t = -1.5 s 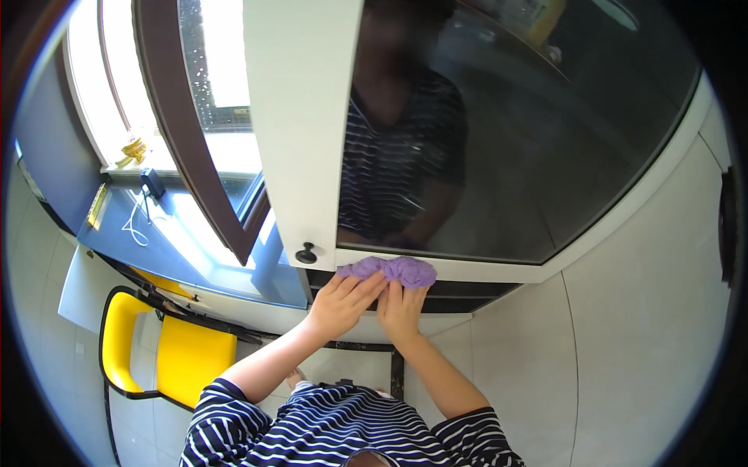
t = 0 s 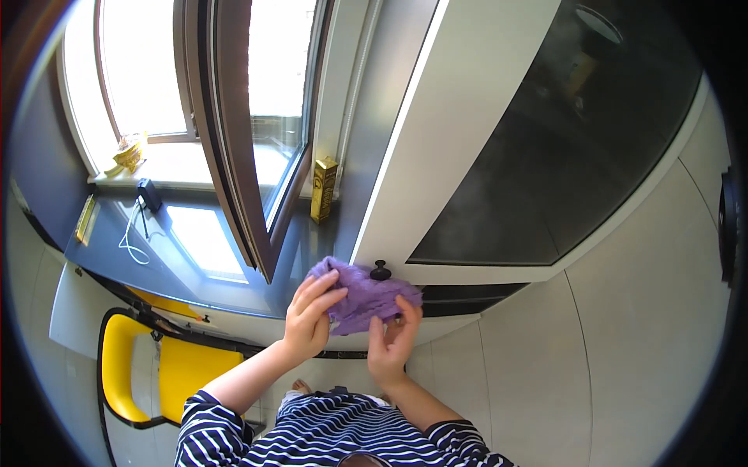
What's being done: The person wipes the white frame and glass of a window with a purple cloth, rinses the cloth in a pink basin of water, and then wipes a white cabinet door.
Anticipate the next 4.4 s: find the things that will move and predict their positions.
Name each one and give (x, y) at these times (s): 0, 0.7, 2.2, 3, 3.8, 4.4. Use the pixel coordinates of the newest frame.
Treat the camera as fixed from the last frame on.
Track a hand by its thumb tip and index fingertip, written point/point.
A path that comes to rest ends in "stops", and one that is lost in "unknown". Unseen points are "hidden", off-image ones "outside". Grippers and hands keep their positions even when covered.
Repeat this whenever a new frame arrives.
purple cloth: (362, 299) (364, 320) outside outside (607, 407) (652, 287)
white-framed glass cabinet door: (538, 140) (577, 165) (677, 342) (677, 328) (685, 315) (685, 315)
left hand: (321, 306)/(341, 290) (332, 312)/(356, 280) (552, 461)/(572, 465) (562, 453)/(581, 459) (578, 404)/(599, 402) (619, 309)/(639, 284)
right hand: (365, 315)/(386, 293) (378, 322)/(392, 318) (572, 466)/(583, 465) (580, 462)/(588, 460) (599, 407)/(622, 409) (643, 302)/(661, 276)

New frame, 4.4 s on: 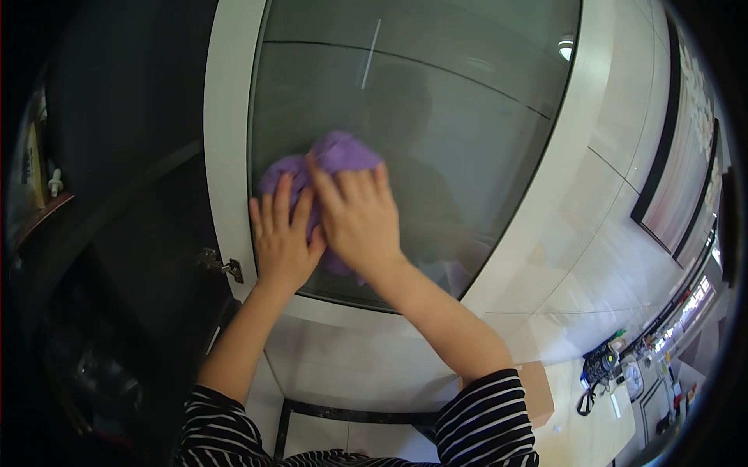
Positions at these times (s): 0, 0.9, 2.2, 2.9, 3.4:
purple cloth: (323, 177) (269, 194) (313, 108) outside outside
left hand: (316, 230)/(306, 191) (293, 248)/(269, 215) (306, 151)/(290, 99) (426, 10)/outside (350, 18)/outside
right hand: (327, 205)/(316, 162) (275, 225)/(256, 192) (308, 108)/(298, 68) outside outside

